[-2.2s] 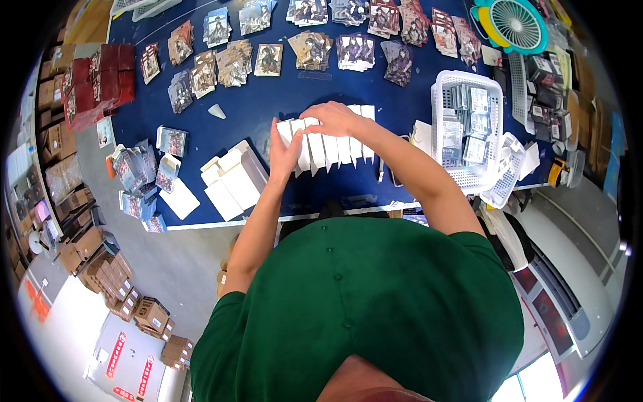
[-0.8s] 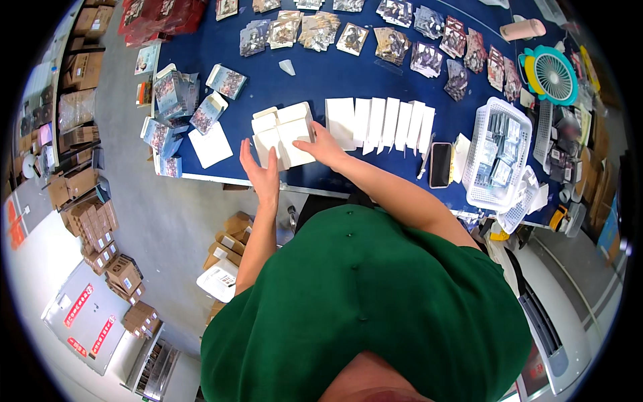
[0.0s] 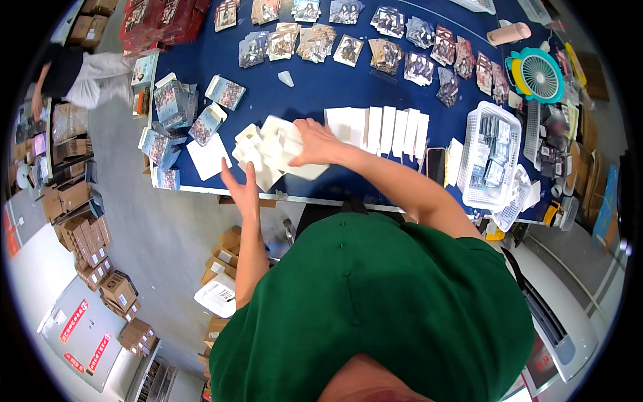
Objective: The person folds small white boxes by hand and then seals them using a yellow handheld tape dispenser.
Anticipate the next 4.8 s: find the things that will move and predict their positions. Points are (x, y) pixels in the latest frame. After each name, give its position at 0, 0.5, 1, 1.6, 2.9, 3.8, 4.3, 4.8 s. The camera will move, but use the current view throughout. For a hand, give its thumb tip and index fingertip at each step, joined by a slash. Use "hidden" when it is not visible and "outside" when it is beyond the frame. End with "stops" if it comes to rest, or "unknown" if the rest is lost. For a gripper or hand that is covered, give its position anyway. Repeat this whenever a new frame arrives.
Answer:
stack of small white boxes: (292, 149) (329, 198) (351, 174) (406, 96) (311, 108) (323, 107) (327, 126) (335, 134)
left hand: (251, 165)/(222, 160) (334, 220)/(308, 162) (299, 156)/(289, 135) (342, 131)/(344, 129) (351, 138)/(353, 130) (302, 127)/(304, 112) (304, 136)/(319, 96) (307, 129)/(336, 104)
right hand: (295, 166)/(298, 126) (342, 217)/(325, 181) (366, 190)/(351, 150) (408, 109)/(407, 83) (313, 126)/(307, 87) (348, 104)/(347, 102) (349, 111)/(343, 114) (419, 112)/(435, 100)

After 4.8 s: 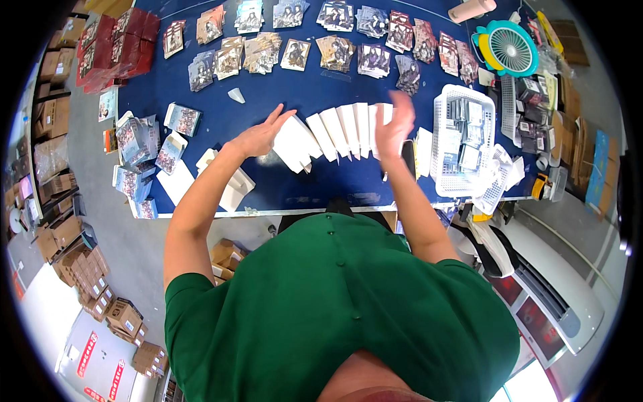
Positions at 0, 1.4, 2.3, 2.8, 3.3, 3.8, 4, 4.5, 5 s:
row of small white boxes: (350, 130) (334, 137) (331, 137) (330, 138) (330, 136) (331, 137) (338, 136) stops
stack of small white boxes: (296, 143) (291, 137) (291, 140) (287, 140) (283, 141) (286, 143) hidden hidden hidden
small white box: hidden hidden (275, 146) (272, 146) (269, 143) (271, 142) (269, 146) (242, 153) (242, 153)
left hand: (265, 143)/(292, 113) (297, 127)/(291, 107) (294, 124)/(277, 99) (274, 129)/(262, 106) (281, 143)/(261, 135) (277, 139)/(267, 131) (270, 140)/(255, 132) (283, 141)/(269, 131) (293, 138)/(277, 127)
right hand: (377, 109)/(393, 94) (364, 122)/(370, 107) (342, 127)/(357, 101) (315, 144)/(309, 120) (304, 150)/(296, 127) (294, 152)/(279, 134) (296, 152)/(281, 134) (294, 151)/(281, 127) (316, 136)/(316, 106)

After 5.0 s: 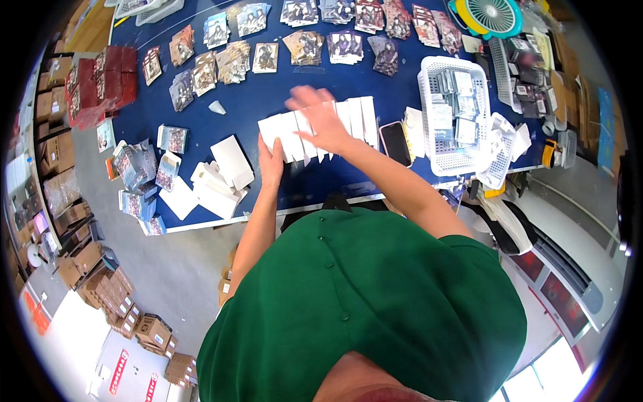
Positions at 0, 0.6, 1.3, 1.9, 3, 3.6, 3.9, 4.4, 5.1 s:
white paper scrap: hidden hidden hidden hidden (385, 179) (472, 154) (503, 145) (491, 184) (491, 189)
left hand: (278, 138)/(263, 130) (282, 138)/(263, 131) (279, 135)/(263, 127) (272, 134)/(248, 132) (299, 196)/(299, 185) (355, 169)/(355, 162) (360, 164)/(357, 156) (352, 163)/(351, 156) (347, 181)/(347, 176)
right hand: (298, 133)/(291, 103) (342, 120)/(364, 108) (347, 115)/(371, 101) (367, 125)/(384, 112) (396, 195)/(397, 188) (504, 162)/(501, 159) (517, 156)/(515, 153) (499, 194)/(497, 193) (350, 294)/(352, 292)

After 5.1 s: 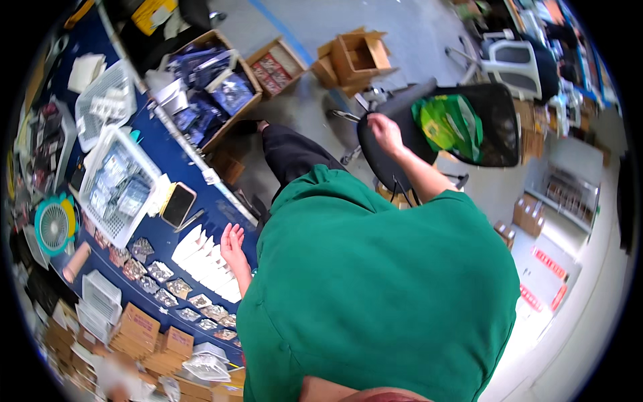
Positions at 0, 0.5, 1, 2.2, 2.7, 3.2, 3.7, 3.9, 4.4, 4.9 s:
left hand: (230, 231)/(230, 224) (280, 201)/(279, 192) (250, 208)/(247, 200) (231, 226)/(228, 217) (249, 167)/(244, 160) (211, 137)/(210, 131) (219, 139)/(217, 133) (237, 149)/(238, 145) (254, 95)/(260, 95) (284, 91)/(289, 90)
right hand: (373, 121)/(370, 117) (393, 202)/(391, 205) (359, 101)/(358, 105) (274, 75)/(278, 74) (303, 20)/(303, 22) outside outside outside unknown

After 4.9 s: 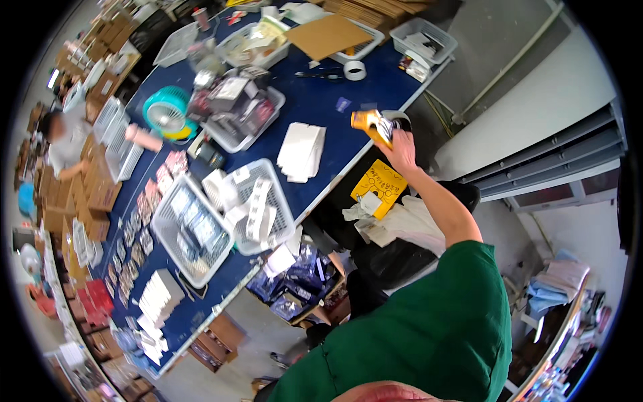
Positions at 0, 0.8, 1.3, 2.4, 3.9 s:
yellow tape dispenser: (380, 125) outside outside (142, 288) (205, 311)
left hand: (297, 341)/(300, 342) outside (182, 387)/(184, 387) (142, 309)/(145, 312) (184, 331)/(186, 330)
right hand: (377, 143)/(390, 134) outside/(210, 395) (207, 395)/(197, 380) (148, 285)/(163, 278) (222, 315)/(213, 308)

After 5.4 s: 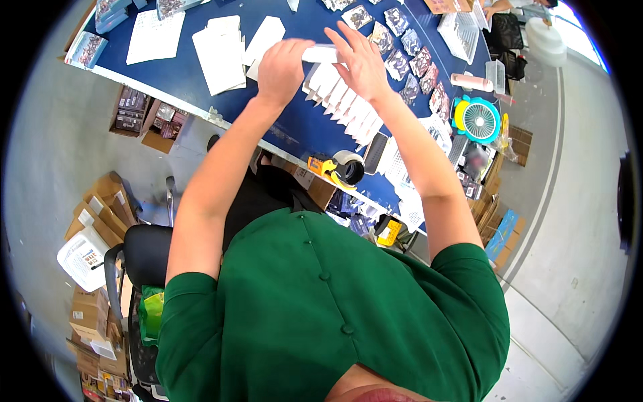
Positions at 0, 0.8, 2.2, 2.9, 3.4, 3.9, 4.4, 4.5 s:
yellow tape dispenser: (338, 169) (338, 169) (338, 169) (338, 169) (333, 168) (324, 163) (328, 167) (331, 166)
row of small white boxes: (347, 104) (347, 104) (347, 104) (340, 92) (345, 91) (358, 95) stops
small white box: (320, 54) (320, 39) (311, 54) (304, 63) (306, 58) (321, 62) stops
left hand: (299, 52)/(311, 42) (309, 53)/(333, 36) (321, 53)/(309, 30) (311, 62)/(306, 43) (308, 55)/(285, 32) (256, 126)/(266, 115) (252, 125)/(260, 119) (255, 123)/(262, 119)
right hand: (339, 62)/(333, 35) (347, 41)/(339, 45) (339, 67)/(350, 47) (372, 110)/(380, 107) (337, 164)/(350, 162) (324, 179)/(339, 153) (340, 186)/(343, 154) (345, 183)/(346, 153)

